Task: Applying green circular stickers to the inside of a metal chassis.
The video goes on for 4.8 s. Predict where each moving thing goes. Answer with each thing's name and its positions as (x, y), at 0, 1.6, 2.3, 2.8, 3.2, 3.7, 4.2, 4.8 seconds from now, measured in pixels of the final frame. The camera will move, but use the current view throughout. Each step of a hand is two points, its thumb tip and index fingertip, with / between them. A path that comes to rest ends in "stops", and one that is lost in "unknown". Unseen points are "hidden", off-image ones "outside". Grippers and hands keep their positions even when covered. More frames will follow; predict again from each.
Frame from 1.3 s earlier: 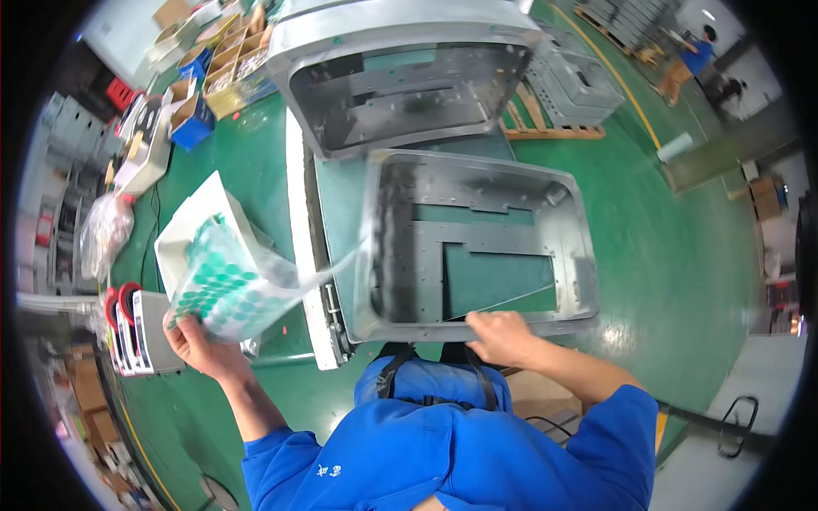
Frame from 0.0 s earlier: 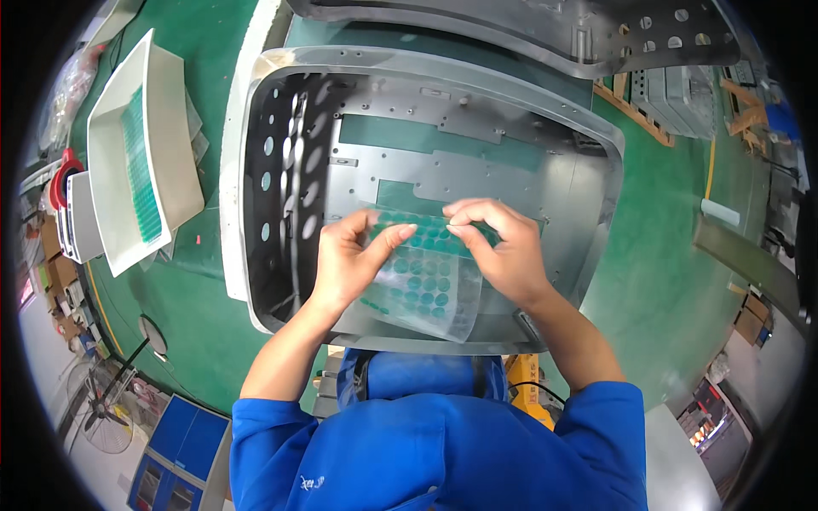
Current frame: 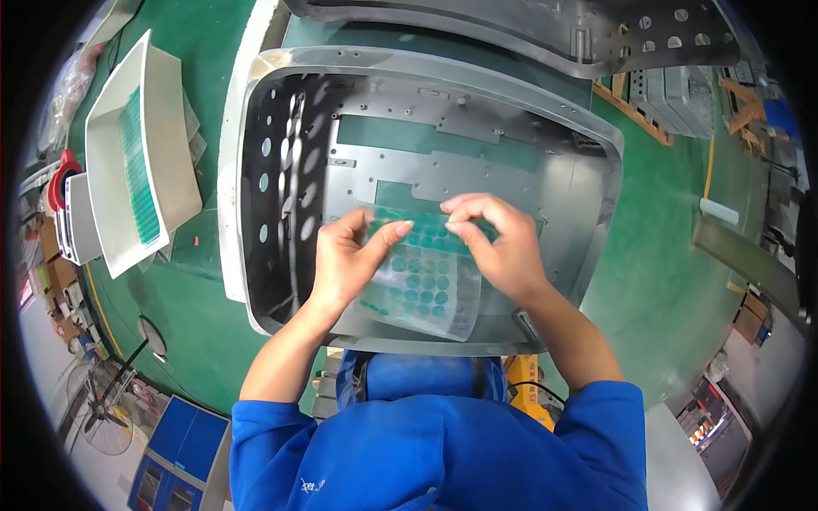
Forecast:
clear sheets of green dot stickers: (419, 271) (400, 246) (402, 247) (406, 249) (403, 258) (385, 271) (393, 311) (389, 291)
left hand: (405, 227)/(390, 237) (365, 196)/(360, 198) (367, 196)/(362, 202) (373, 196)/(366, 209) (358, 213)/(344, 231) (329, 244)/(321, 251) (383, 284)/(371, 278) (359, 255)/(354, 256)
right hand: (462, 213)/(462, 212) (499, 133)/(500, 129) (501, 132)/(502, 128) (506, 162)/(500, 128) (488, 166)/(498, 132) (481, 166)/(485, 138) (421, 279)/(415, 263) (453, 178)/(453, 175)

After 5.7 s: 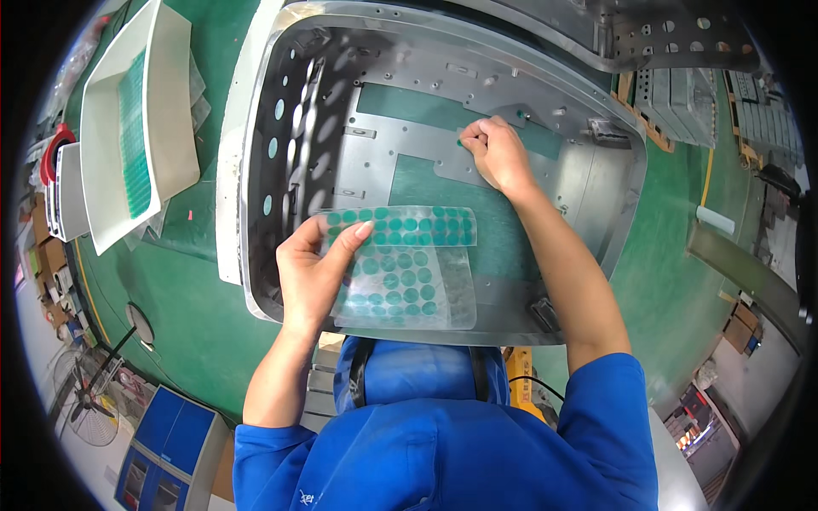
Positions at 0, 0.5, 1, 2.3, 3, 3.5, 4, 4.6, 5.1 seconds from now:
clear sheets of green dot stickers: (403, 264) (401, 264) (401, 267) (421, 290) (386, 273) (390, 272) (390, 270) (391, 288) (332, 429)
green circular sticker: hidden hidden hidden (424, 246) (468, 170) stops
left hand: (366, 228)/(359, 226) (364, 226)/(358, 226) (356, 226)/(349, 225) (408, 252)/(391, 253) (345, 235)/(338, 232) (350, 233)/(343, 228) (353, 232)/(343, 230) (335, 257)/(323, 252) (291, 396)/(277, 394)
right hand: (467, 141)/(467, 141) (465, 143)/(466, 142) (451, 149)/(465, 134) (432, 251)/(436, 238) (475, 173)/(474, 169) (473, 170)/(475, 167) (473, 170)/(474, 167) (483, 146)/(488, 132) (376, 395)/(362, 383)

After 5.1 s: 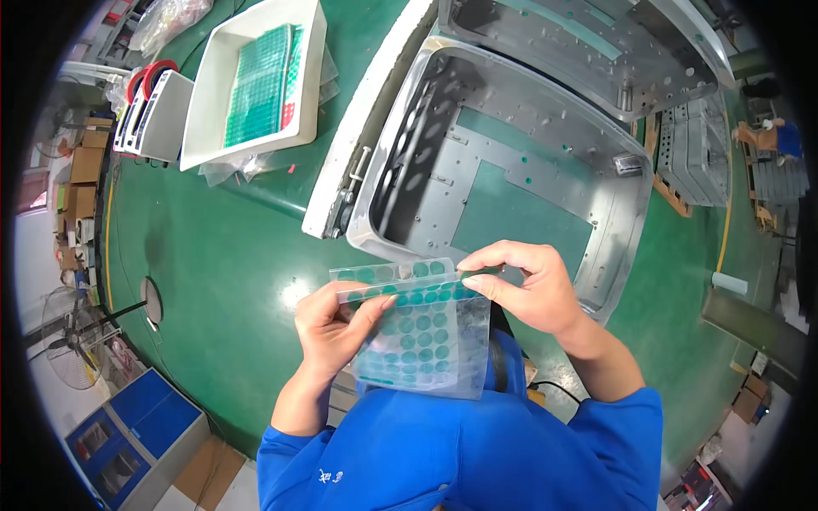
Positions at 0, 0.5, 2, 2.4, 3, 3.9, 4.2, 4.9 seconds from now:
clear sheets of green dot stickers: (419, 328) (397, 325) hidden hidden (401, 314) (398, 276) stops
green circular sticker: (460, 272) (440, 244) (448, 195) stops
right hand: (475, 282)/(467, 268) (454, 249)/(455, 247) (457, 197)/(458, 196) (456, 198)/(456, 191) (454, 229)/(452, 214) (506, 260)/(506, 258) (504, 265)/(503, 266) (502, 265)/(503, 266)

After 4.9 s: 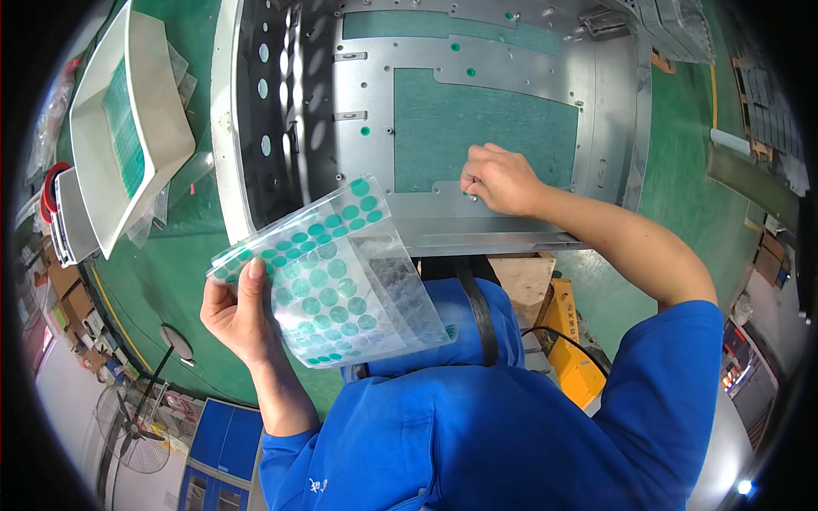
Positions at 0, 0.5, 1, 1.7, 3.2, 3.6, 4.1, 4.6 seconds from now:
clear sheets of green dot stickers: (330, 276) (335, 279) (336, 279) (469, 86) (423, 54) (427, 57) stops
green circular sticker: hidden hidden hidden (549, 44) (560, 161) (558, 164) (556, 164) (562, 158)
left hand: (254, 260)/(241, 255) (255, 261)/(244, 256) (256, 263)/(244, 257) (402, 17)/outside outside stops
right hand: (473, 188)/(475, 189) (472, 187)/(474, 189) (472, 191)/(466, 178) (561, 57)/(559, 38) (561, 159)/(563, 161) (558, 161)/(557, 162) (556, 161)/(555, 163) (546, 163)/(568, 166)

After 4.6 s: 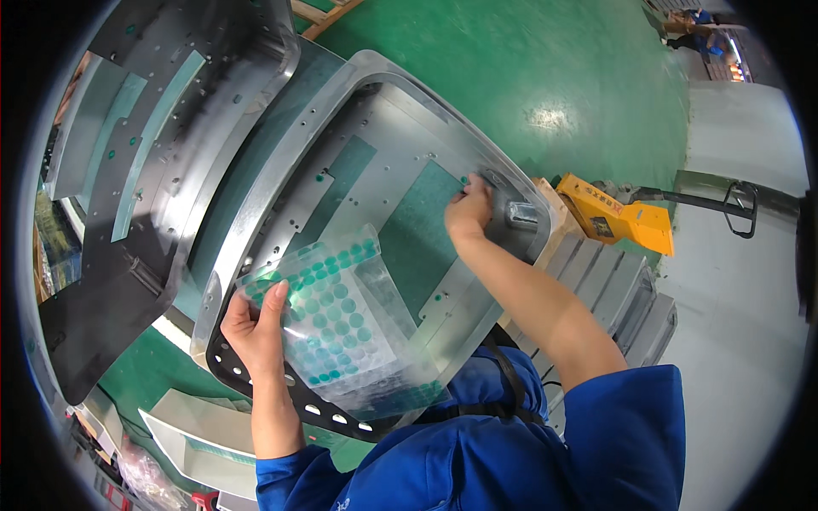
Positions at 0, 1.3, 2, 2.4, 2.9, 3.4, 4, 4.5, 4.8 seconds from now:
clear sheets of green dot stickers: (337, 319) (502, 453) (482, 482) (491, 457) (505, 413) (487, 391) (488, 390) (488, 397) (484, 420)
green circular sticker: hidden hidden hidden (509, 441) (527, 380) (511, 257) (509, 257) (509, 255) (513, 261)
left hand: (280, 284)/(271, 283) (473, 452)/(461, 471) (458, 485)/(452, 498) (466, 454)/(468, 463) (486, 405)/(485, 406) (463, 394)/(455, 398) (465, 391)/(457, 396) (466, 398)/(456, 402) (460, 432)/(463, 435)
right hand: (458, 199)/(472, 178) (516, 416)/(481, 418) (503, 454)/(489, 462) (516, 421)/(513, 430) (528, 368)/(533, 370) (513, 252)/(513, 248) (512, 250)/(513, 249) (509, 253)/(516, 239) (518, 272)/(525, 258)

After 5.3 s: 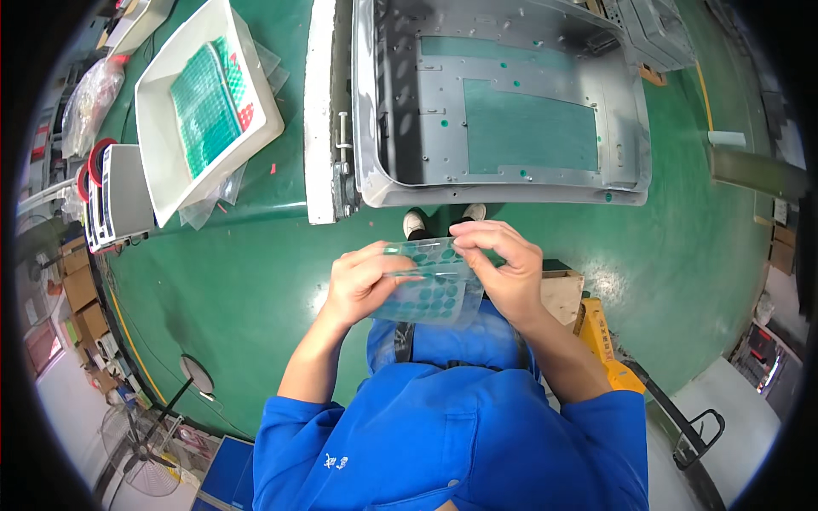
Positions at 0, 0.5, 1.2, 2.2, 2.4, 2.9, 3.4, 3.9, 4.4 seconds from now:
gray metal chassis: (501, 100) (501, 100) (501, 100) (501, 100) (501, 100) (510, 93) (491, 88) (496, 80) (502, 75)
clear sheets of green dot stickers: (426, 281) (402, 272) hidden (366, 273) (346, 262) (261, 225) (212, 69) (502, 15) (539, 62)
green circular sticker: (454, 244) (458, 196) (455, 195) (452, 188) (452, 187) hidden hidden hidden hidden
left hand: (405, 276)/(409, 266) (384, 263)/(378, 257) unknown
right hand: (460, 249)/(464, 242) (466, 203)/(468, 200) (462, 199)/(466, 198) (464, 220)/(462, 188) (513, 188)/(535, 165) unknown

